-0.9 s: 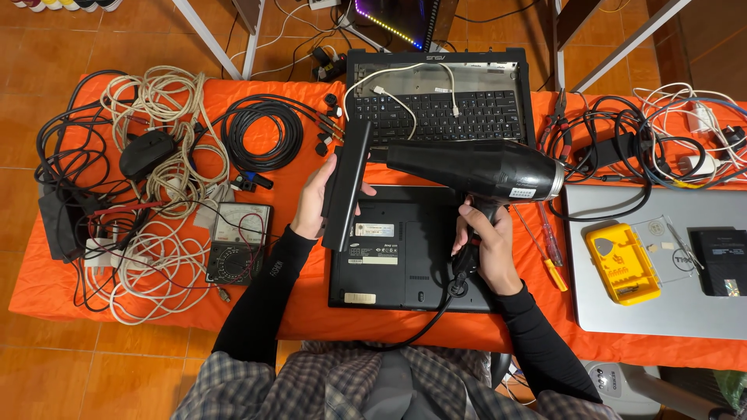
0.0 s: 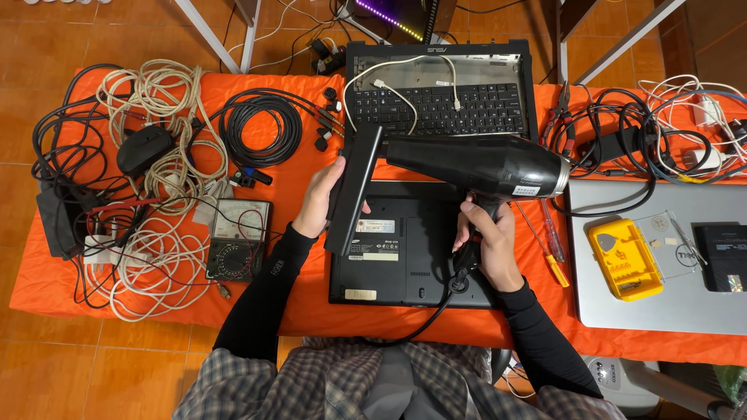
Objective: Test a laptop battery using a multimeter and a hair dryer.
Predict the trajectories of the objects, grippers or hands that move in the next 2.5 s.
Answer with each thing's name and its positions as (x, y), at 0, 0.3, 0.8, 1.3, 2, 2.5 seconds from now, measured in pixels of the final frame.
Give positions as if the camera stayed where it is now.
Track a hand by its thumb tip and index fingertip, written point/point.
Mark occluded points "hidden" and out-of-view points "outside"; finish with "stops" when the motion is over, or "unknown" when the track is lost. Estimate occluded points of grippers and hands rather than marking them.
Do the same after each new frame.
black laptop battery: (354, 189) (336, 172) (308, 157) (298, 156) (307, 155) (301, 153)
black hair dryer: (484, 168) (467, 170) (459, 174) (454, 179) stops
left hand: (338, 159)/(363, 182) (315, 147)/(354, 147) (280, 144)/(321, 147) (264, 151)/(296, 149) (275, 153)/(307, 149) (268, 154)/(308, 150)
right hand: (469, 203)/(464, 203) (458, 208)/(456, 210) (452, 213)/(449, 213) (451, 217)/(445, 219) stops

